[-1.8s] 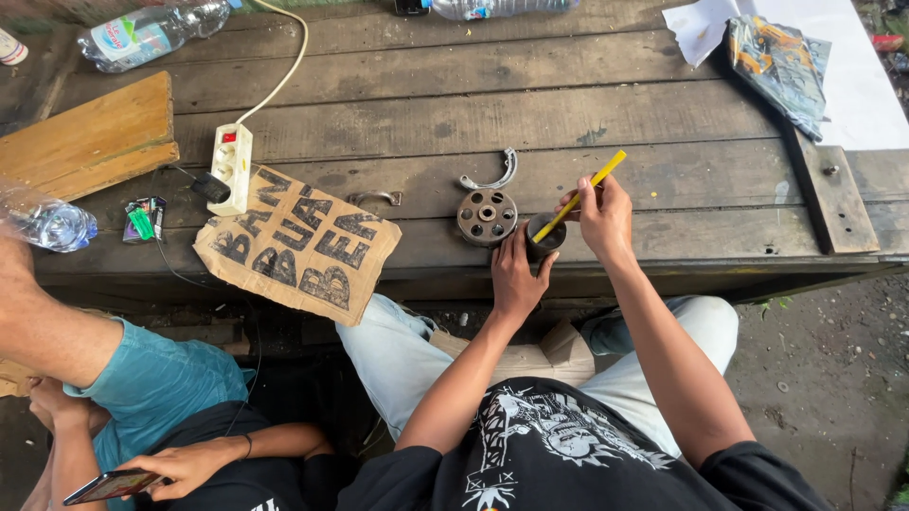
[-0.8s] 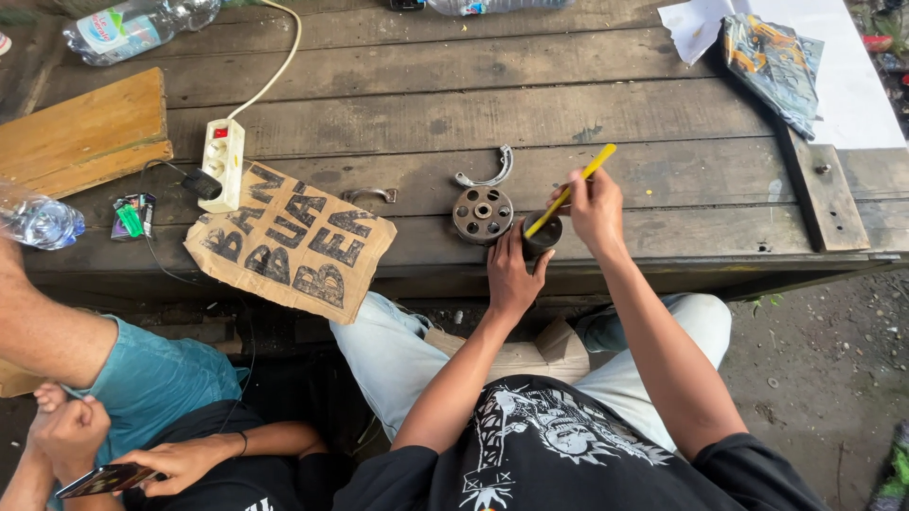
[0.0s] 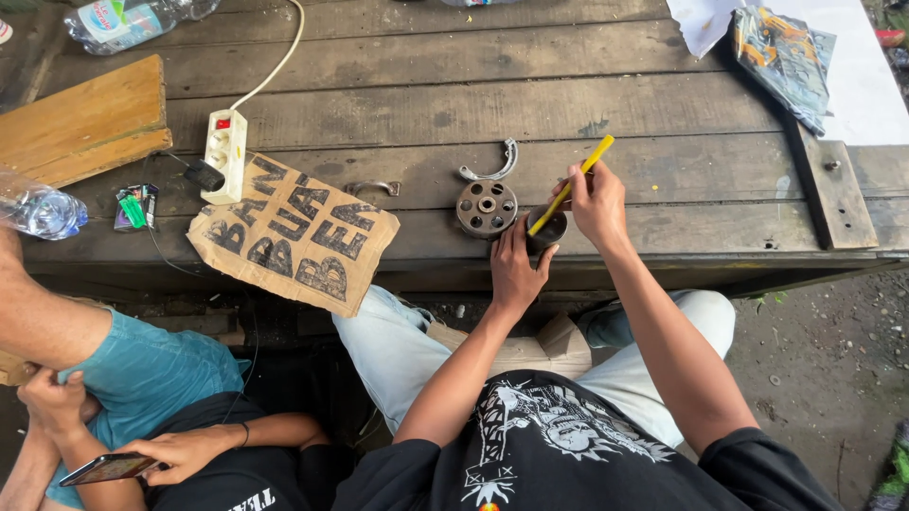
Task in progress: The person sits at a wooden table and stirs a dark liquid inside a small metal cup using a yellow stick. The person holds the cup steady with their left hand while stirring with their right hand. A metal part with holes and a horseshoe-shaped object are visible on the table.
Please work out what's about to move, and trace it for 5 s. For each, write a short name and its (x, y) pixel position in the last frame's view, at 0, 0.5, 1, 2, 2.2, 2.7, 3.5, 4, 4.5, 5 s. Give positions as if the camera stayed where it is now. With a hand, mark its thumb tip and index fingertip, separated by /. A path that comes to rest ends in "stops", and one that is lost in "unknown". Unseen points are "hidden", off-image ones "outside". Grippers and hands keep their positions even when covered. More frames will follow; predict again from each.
yellow stirring stick: (571, 185) (570, 182) (567, 186) (574, 184) (585, 179) (592, 178) (577, 182) (586, 186) (585, 185) (576, 181)
right hand: (576, 165)/(571, 174) (573, 162)/(569, 172) (569, 165)/(564, 173) (576, 165)/(572, 173) (588, 157)/(582, 166) (601, 157)/(593, 165) (576, 163)/(570, 171) (594, 166)/(586, 175) (594, 167)/(587, 173) (579, 162)/(573, 169)

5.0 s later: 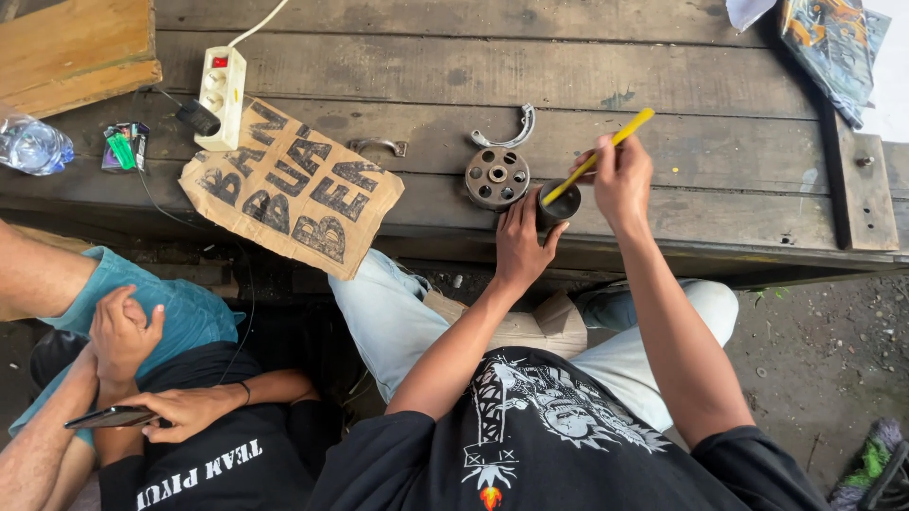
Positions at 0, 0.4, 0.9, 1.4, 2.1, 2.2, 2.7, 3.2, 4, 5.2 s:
yellow stirring stick: (598, 156) (591, 142) (615, 158) (622, 168) (608, 181) (630, 175) (632, 178) (625, 178) (618, 185) (628, 186)
right hand: (604, 136)/(596, 143) (596, 125)/(590, 134) (626, 140)/(616, 146) (637, 156)/(626, 157) (622, 166)/(613, 170) (645, 164)/(634, 164) (647, 165)/(636, 168) (642, 167)/(629, 168) (635, 173)/(622, 176) (646, 174)/(634, 175)

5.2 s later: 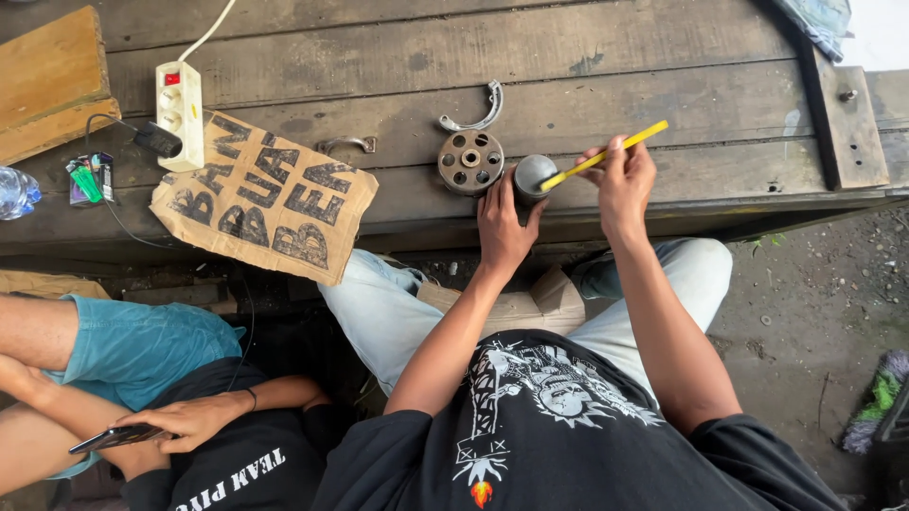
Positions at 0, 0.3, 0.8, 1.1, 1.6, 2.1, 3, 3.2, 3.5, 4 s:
yellow stirring stick: (604, 155) (593, 155) (594, 137) (583, 146) (585, 139) (592, 130) (575, 130) (573, 134) (576, 133) (555, 133)
right hand: (621, 141)/(608, 143) (607, 137)/(594, 142) (609, 120)/(596, 124) (593, 128)/(586, 134) (596, 118)/(588, 124) (605, 109)/(599, 113) (579, 107)/(574, 114) (580, 111)/(575, 118) (583, 110)/(578, 118) (556, 109)/(554, 118)

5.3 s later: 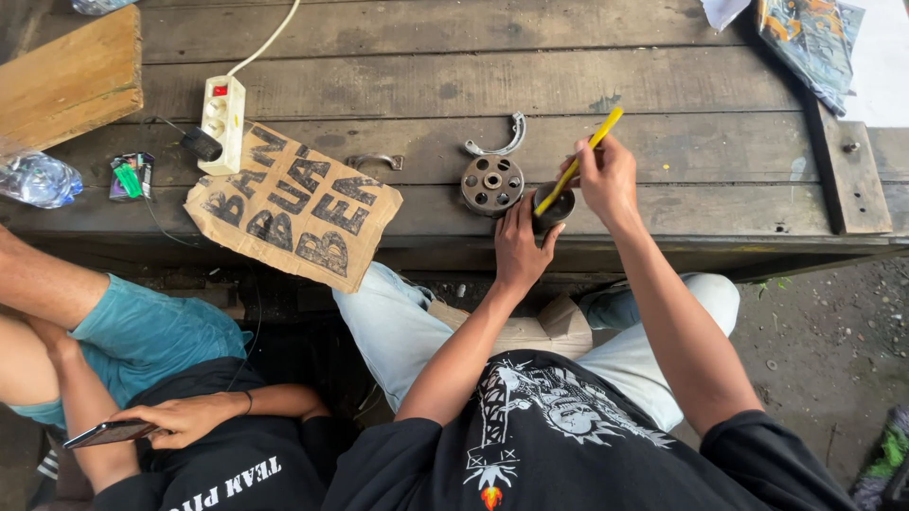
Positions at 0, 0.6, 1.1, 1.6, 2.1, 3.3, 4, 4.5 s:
yellow stirring stick: (578, 162) (588, 139) (589, 145) (610, 174) (620, 190) (615, 175) (625, 159) (614, 145)
left hand: (561, 223)/(534, 189) (562, 223)/(533, 190) (563, 225)/(533, 191) (562, 224)/(534, 189) (564, 224)/(534, 190) (446, 178)/(440, 165) stops
right hand: (581, 140)/(577, 147) (597, 119)/(589, 128) (600, 125)/(590, 133) (626, 158)/(612, 162) (637, 176)/(627, 177) (629, 156)/(620, 159) (639, 141)/(629, 146) (624, 129)/(615, 133)

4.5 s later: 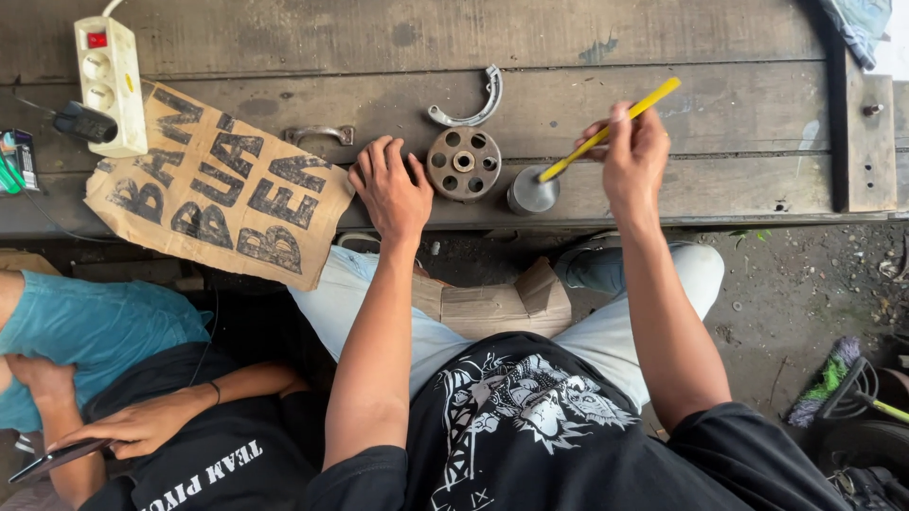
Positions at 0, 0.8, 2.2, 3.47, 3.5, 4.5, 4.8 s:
yellow stirring stick: (609, 129) (600, 117) (585, 153) (586, 172) (580, 173) (597, 175) (595, 178)
left hand: (406, 157)/(402, 148) (399, 160)/(402, 147) (422, 167)/(402, 142) (550, 209)/(515, 171) stops
right hand: (624, 110)/(612, 112) (609, 96)/(599, 103) (601, 133)/(591, 132) (604, 151)/(593, 152) (597, 154)/(587, 156) (616, 156)/(604, 159) (613, 159)/(603, 160)

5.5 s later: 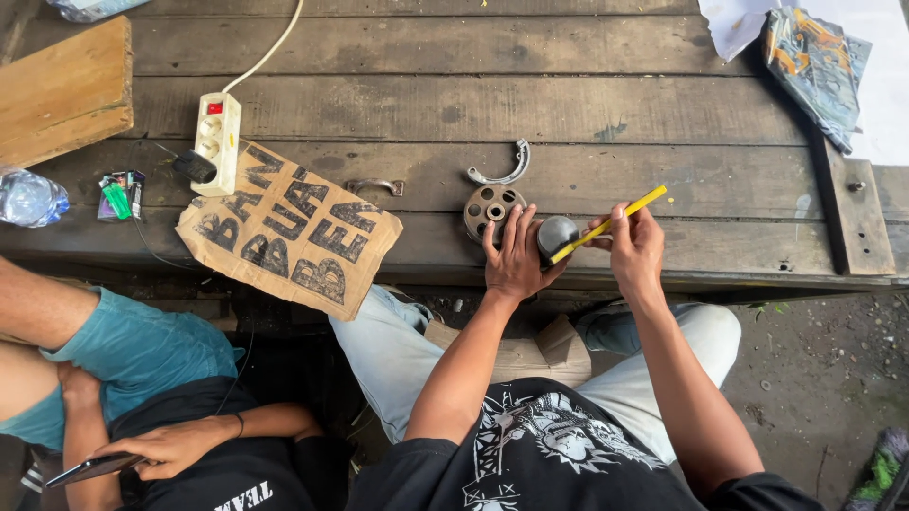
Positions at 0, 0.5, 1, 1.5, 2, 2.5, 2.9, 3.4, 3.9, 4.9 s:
yellow stirring stick: (608, 224) (603, 229) (607, 225) (617, 223) (618, 221) (623, 219) (610, 224) (626, 215) (618, 218) (606, 219)
right hand: (622, 209)/(612, 213) (614, 214)/(606, 217) (620, 208)/(611, 212) (631, 207)/(622, 209) (633, 207)/(623, 210) (639, 205)/(628, 207) (623, 209)/(613, 211) (643, 201)/(631, 204) (633, 206)/(623, 207) (618, 202)/(608, 207)

